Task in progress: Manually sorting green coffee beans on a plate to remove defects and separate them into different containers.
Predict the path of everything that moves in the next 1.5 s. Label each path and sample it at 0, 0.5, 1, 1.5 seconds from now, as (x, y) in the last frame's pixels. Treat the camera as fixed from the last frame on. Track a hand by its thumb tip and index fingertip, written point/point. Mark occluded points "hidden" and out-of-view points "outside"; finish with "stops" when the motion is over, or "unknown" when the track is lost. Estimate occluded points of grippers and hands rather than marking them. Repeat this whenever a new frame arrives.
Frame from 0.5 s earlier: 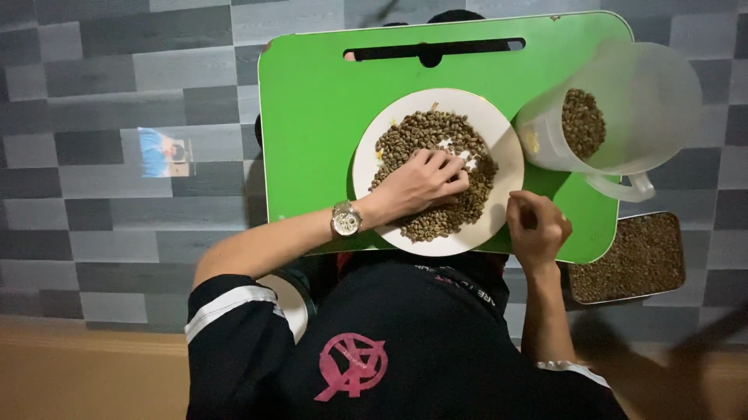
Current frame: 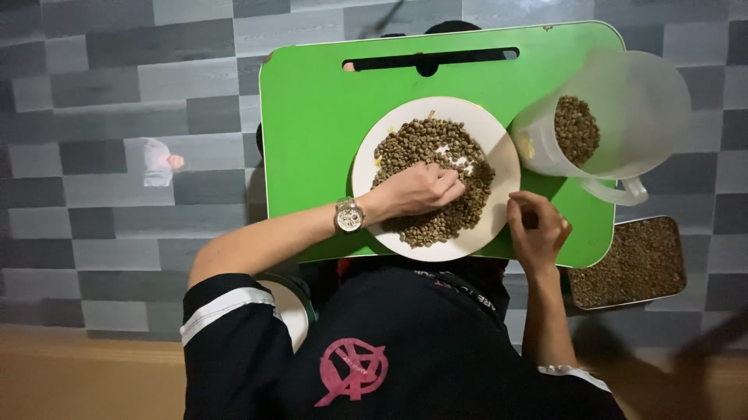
left hand: (445, 184)/(447, 181) (444, 185)/(441, 183) (431, 149)/(425, 171) (400, 160)/(396, 182)

